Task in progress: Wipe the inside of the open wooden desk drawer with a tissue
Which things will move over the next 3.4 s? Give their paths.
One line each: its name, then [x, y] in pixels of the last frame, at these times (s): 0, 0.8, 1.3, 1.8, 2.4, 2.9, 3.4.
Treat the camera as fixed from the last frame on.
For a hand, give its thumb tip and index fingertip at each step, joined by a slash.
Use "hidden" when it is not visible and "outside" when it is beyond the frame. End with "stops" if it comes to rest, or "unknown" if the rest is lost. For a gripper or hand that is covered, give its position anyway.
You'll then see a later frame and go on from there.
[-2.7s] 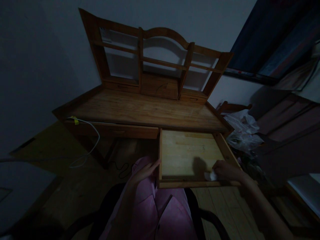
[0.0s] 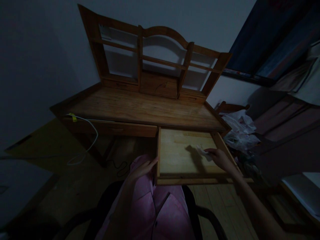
white tissue: [205, 154] [168, 152] [165, 165] [162, 170] [189, 152] hidden hidden
right hand: [208, 153]/[202, 151] [171, 162]/[166, 158] [169, 173]/[162, 178] [175, 174]/[161, 177] [191, 160]/[184, 157] unknown

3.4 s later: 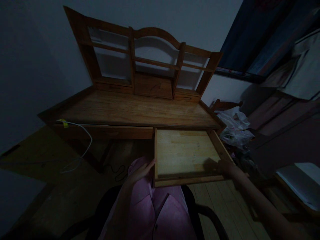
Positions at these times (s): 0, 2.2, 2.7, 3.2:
white tissue: hidden [194, 164] [191, 172] [195, 148]
right hand: [218, 168]/[218, 168] [199, 174]/[192, 175] [196, 172]/[192, 173] [200, 156]/[196, 150]

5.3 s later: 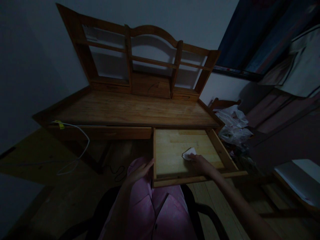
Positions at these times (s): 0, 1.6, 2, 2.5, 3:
white tissue: [189, 154] [199, 155] [185, 149] [183, 145] [183, 142]
right hand: [193, 162]/[187, 158] [202, 161]/[194, 156] [189, 157]/[180, 150] [188, 156]/[182, 151] [185, 153]/[181, 143]

